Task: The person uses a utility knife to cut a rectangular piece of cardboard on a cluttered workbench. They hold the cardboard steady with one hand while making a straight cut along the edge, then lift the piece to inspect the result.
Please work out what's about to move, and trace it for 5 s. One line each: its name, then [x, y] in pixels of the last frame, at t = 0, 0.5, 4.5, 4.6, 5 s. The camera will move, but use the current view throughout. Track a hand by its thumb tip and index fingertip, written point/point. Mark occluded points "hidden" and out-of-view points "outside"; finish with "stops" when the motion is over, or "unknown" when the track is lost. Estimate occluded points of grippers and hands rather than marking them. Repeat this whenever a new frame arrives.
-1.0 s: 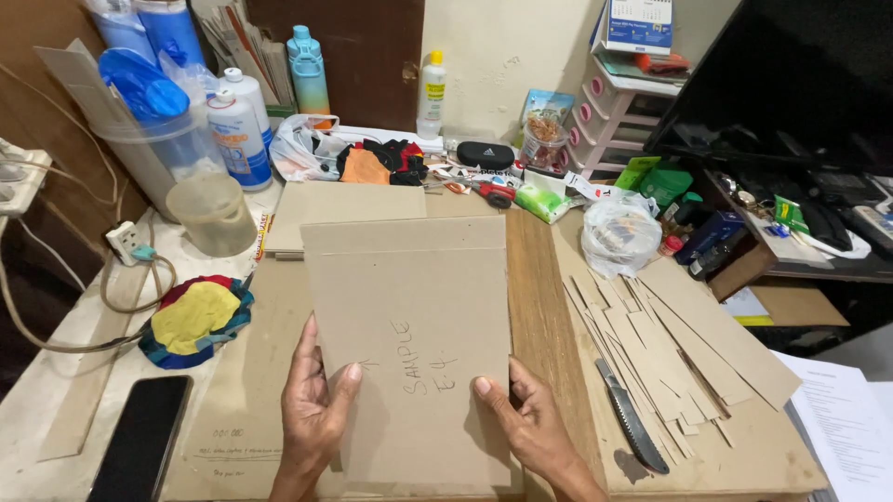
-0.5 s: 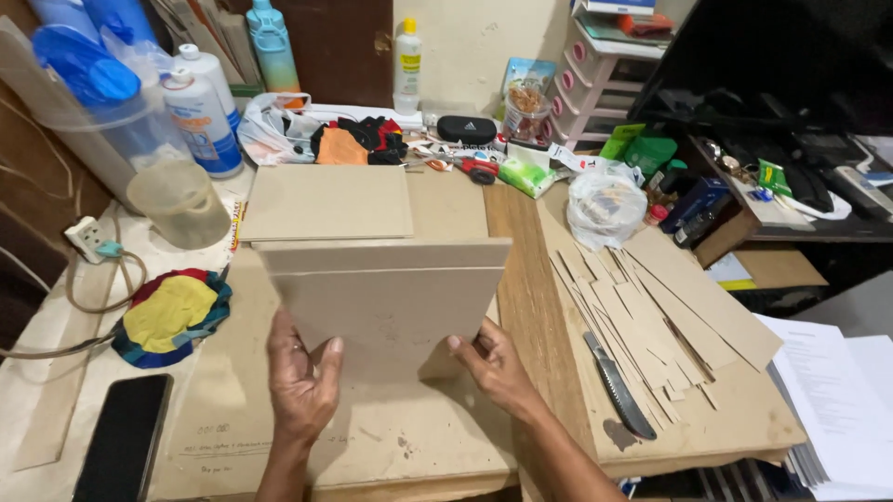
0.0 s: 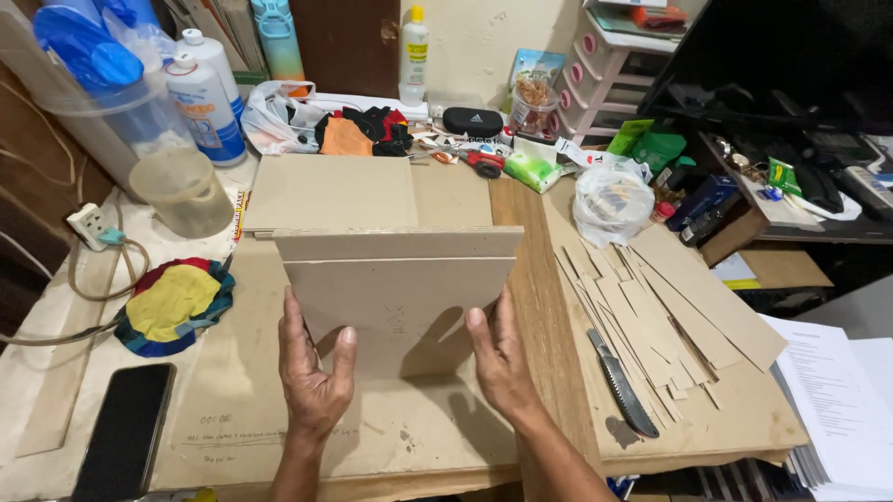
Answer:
stack of cardboard sheets marked SAMPLE E-4: [399, 310] [423, 303] outside outside outside
left hand: [347, 337]/[287, 296] [345, 328]/[301, 295] [483, 453]/[479, 407] [484, 459]/[480, 423] [454, 458]/[426, 467]
right hand: [472, 313]/[499, 265] [489, 303]/[487, 301] unknown

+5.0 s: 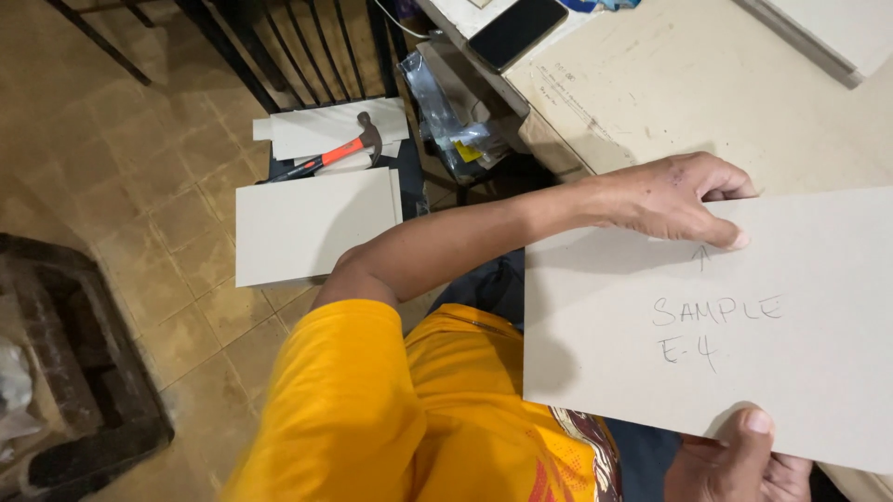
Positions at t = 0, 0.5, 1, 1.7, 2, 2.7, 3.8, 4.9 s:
stack of cardboard sheets marked SAMPLE E-4: [709, 322] [719, 324] [701, 309] [734, 270] [733, 243] [736, 215] [780, 237] [772, 254]
left hand: [738, 240]/[711, 219] [749, 228]/[823, 169] [748, 218]/[808, 149] [845, 213]/[888, 185] [878, 197]/outside [869, 171]/outside [863, 221]/[856, 221] [812, 244]/[871, 217]
right hand: [752, 411]/[787, 369] [775, 430]/[799, 392] [719, 401]/[741, 410] [691, 345]/[682, 335] [690, 315]/[665, 318] [698, 290]/[666, 294] [719, 305]/[699, 293] [777, 267]/[813, 250]

